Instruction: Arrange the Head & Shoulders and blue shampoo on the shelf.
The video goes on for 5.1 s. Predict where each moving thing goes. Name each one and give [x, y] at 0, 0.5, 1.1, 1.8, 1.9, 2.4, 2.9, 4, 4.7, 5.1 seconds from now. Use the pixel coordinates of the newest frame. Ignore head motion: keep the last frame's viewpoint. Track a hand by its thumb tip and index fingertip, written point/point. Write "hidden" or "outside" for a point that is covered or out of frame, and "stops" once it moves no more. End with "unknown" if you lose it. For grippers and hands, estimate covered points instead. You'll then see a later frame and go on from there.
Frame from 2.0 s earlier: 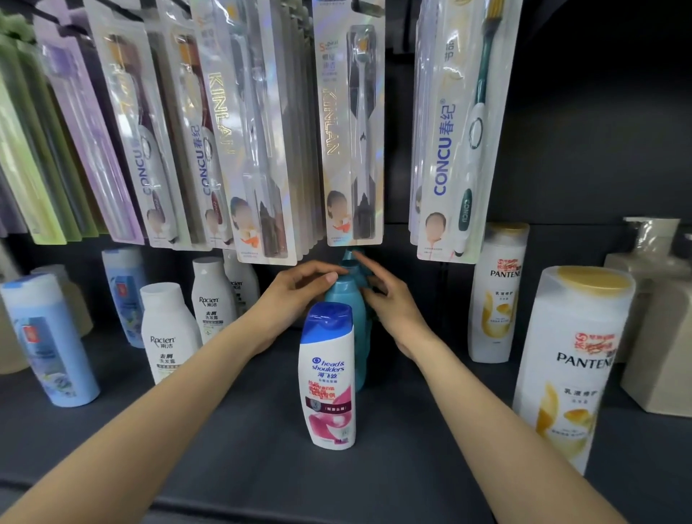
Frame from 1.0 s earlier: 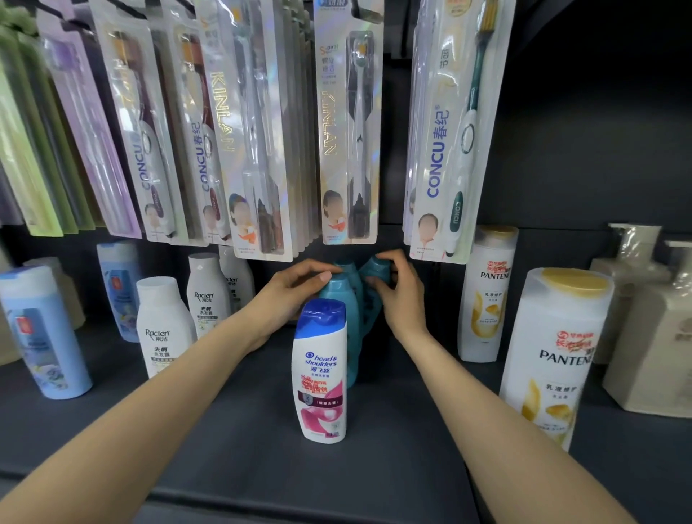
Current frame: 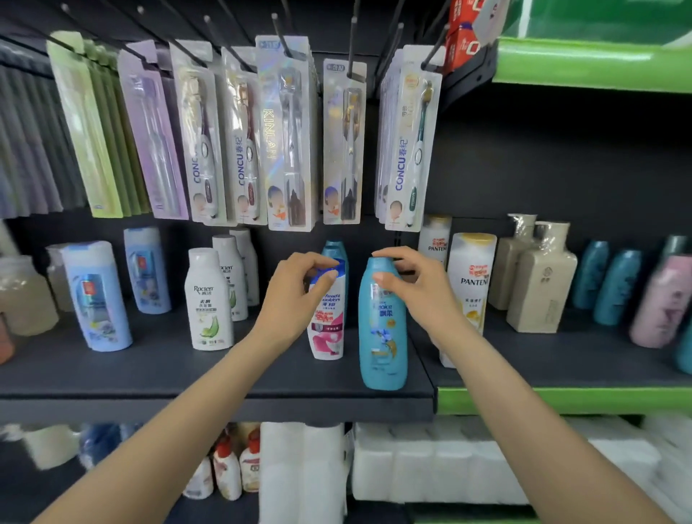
teal shampoo bottle: [382, 323] [345, 348] [343, 339] [328, 309] [331, 305] [361, 302] [376, 289] [351, 268] [344, 258] [337, 251]
left hand: [332, 270]/[339, 264] [340, 365]/[346, 321] [317, 393]/[330, 328] [302, 352]/[307, 306] [303, 344]/[312, 304] [319, 306]/[321, 289] [306, 246]/[315, 240] [330, 236]/[333, 235] [329, 237]/[331, 236] [310, 244]/[316, 238]
right hand: [377, 273]/[372, 254] [375, 296]/[376, 277] [386, 305]/[392, 288] [375, 289]/[378, 258] [367, 290]/[378, 254] [371, 274]/[389, 241] [369, 272]/[375, 239] [349, 257]/[353, 235] [348, 256]/[348, 236] [355, 247]/[350, 242]

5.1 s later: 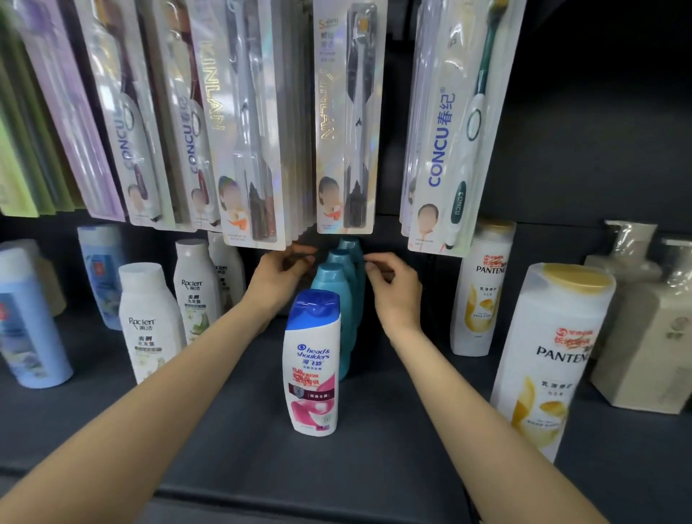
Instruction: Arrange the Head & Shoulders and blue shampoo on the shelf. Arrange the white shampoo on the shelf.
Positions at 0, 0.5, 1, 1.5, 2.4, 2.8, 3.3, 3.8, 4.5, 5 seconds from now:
small white Rocien shampoo bottle: [151, 322] [151, 322] [151, 322] [145, 335] [45, 338] [63, 331] [12, 322] [43, 341] [71, 349] [55, 348]
left hand: [306, 258]/[315, 250] [235, 280]/[237, 290] [46, 318]/[61, 295] [102, 334]/[120, 286] outside/[6, 324] [19, 383]/[22, 308] outside [69, 344]/[65, 270] [97, 348]/[102, 287] [98, 288]/[118, 263]
right hand: [370, 265]/[364, 257] [314, 272]/[299, 273] [132, 336]/[148, 296] [125, 312]/[139, 261] [74, 300]/[89, 275] [91, 326]/[112, 293] [58, 288]/[86, 249] [58, 277]/[79, 251] [99, 295]/[117, 267] [104, 299]/[115, 263]

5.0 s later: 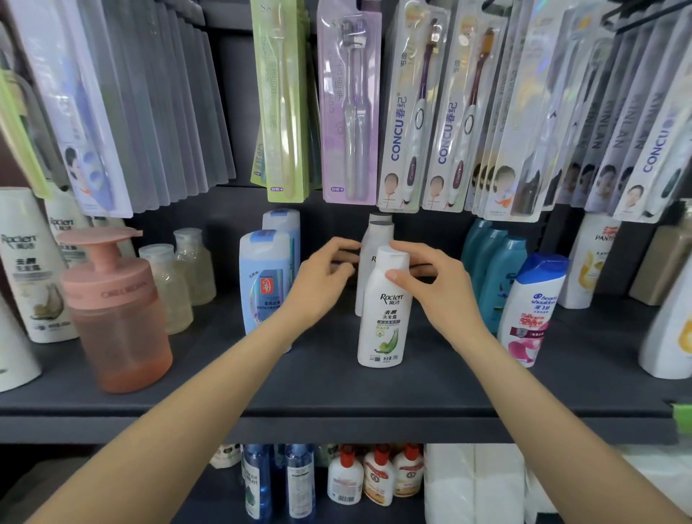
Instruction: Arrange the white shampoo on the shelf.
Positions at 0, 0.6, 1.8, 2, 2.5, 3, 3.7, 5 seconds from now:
small white Rocien shampoo bottle: [371, 259] [363, 273] [308, 223] [319, 231] [316, 230] [299, 256] [353, 284] [385, 240]
left hand: [347, 265]/[362, 243] [361, 258]/[357, 244] [233, 223]/[234, 195] [241, 235]/[246, 211] [220, 218]/[227, 185] [273, 212]/[275, 185] [360, 244]/[360, 222] [363, 246]/[376, 227]
right hand: [390, 270]/[390, 241] [388, 273]/[386, 248] [355, 242]/[356, 205] [374, 245]/[370, 207] [371, 249]/[368, 209] [385, 245]/[377, 223] [391, 269]/[387, 251] [404, 241]/[397, 217]

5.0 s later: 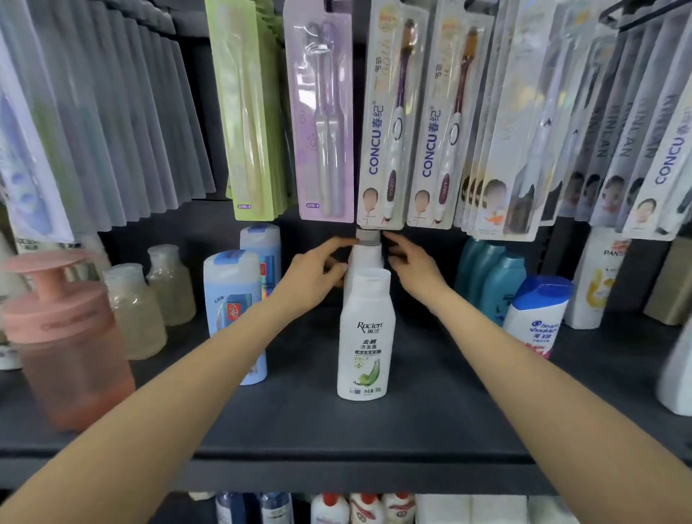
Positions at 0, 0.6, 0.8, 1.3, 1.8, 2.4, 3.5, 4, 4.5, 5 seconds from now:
small white Rocien shampoo bottle: [369, 238] [394, 270] [397, 272] [429, 309] [438, 362] [419, 369] [324, 329] [332, 319] [375, 323] [457, 343]
left hand: [345, 263]/[359, 241] [353, 265]/[359, 237] [352, 267]/[359, 238] [347, 262]/[356, 235] [361, 264]/[369, 270] [364, 267]/[370, 251] [281, 367]/[296, 290] [282, 359]/[291, 286] [325, 345]/[353, 334] [346, 273]/[357, 262]
right hand: [391, 256]/[384, 229] [388, 250]/[392, 249] [389, 255]/[396, 254] [410, 259]/[403, 248] [422, 281]/[411, 275] [441, 265]/[440, 254] [415, 282]/[408, 253] [423, 284]/[417, 250] [428, 266]/[436, 229] [442, 287]/[453, 250]

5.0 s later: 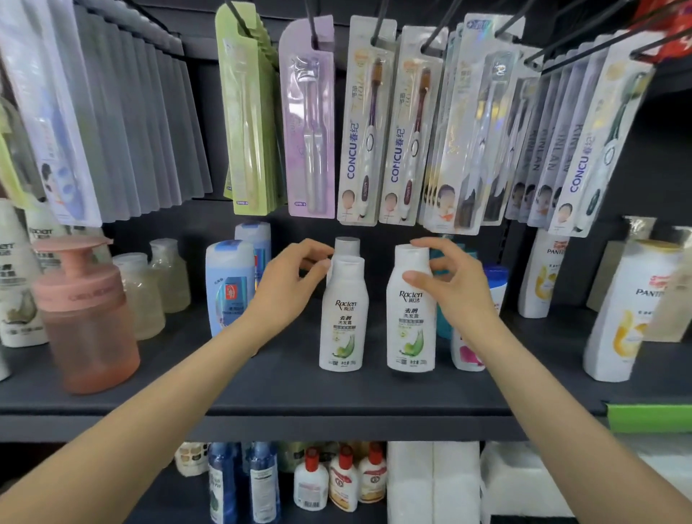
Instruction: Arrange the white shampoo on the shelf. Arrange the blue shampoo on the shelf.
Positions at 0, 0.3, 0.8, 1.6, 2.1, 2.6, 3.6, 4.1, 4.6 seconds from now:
small white Rocien shampoo bottle: [411, 309] [391, 300] [378, 281] [362, 269] [357, 266] [357, 266] [349, 243] stops
light blue shampoo bottle: [231, 290] [231, 290] [231, 290] [231, 290] [231, 290] [231, 290] [231, 290] [226, 300] [206, 308]
left hand: [327, 260]/[336, 251] [323, 249]/[328, 240] [340, 234]/[337, 251] [337, 235]/[337, 253] [335, 235]/[340, 240] [341, 241]/[348, 236] [294, 254]/[296, 253] [215, 290]/[206, 255] [198, 318]/[198, 266]
right hand: [403, 270]/[411, 240] [391, 270]/[396, 246] [383, 269]/[392, 251] [367, 273]/[385, 232] [362, 278]/[369, 237] [364, 278]/[367, 237] [362, 250]/[354, 248] [236, 270]/[234, 236] [208, 278]/[205, 250]

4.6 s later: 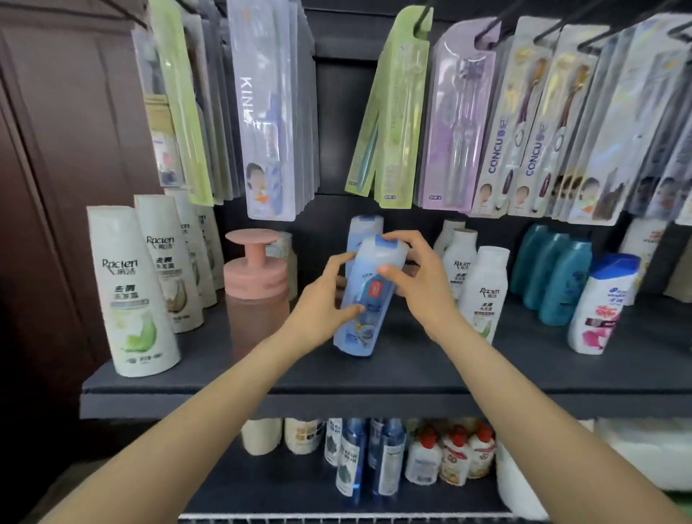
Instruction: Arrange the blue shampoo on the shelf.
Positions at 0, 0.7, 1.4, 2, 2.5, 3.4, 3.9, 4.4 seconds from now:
light blue shampoo bottle: [369, 295] [377, 297] [367, 307] [383, 298] [375, 299] [378, 293] stops
light blue shampoo bottle: [362, 232] [362, 232] [362, 232] [362, 232] [362, 232] [362, 232] [362, 232] [381, 235]
left hand: [365, 304]/[360, 256] [348, 342]/[360, 286] [324, 360]/[339, 305] [356, 343]/[364, 296] [364, 317]/[358, 263] [366, 234]/[368, 214] [378, 253]/[383, 238] [379, 251]/[383, 236]
right hand: [380, 266]/[382, 240] [397, 280]/[419, 257] [402, 303]/[412, 265] [394, 271]/[416, 242] [380, 273]/[378, 235] [405, 235]/[395, 233] [375, 241]/[373, 214] [388, 245]/[388, 230]

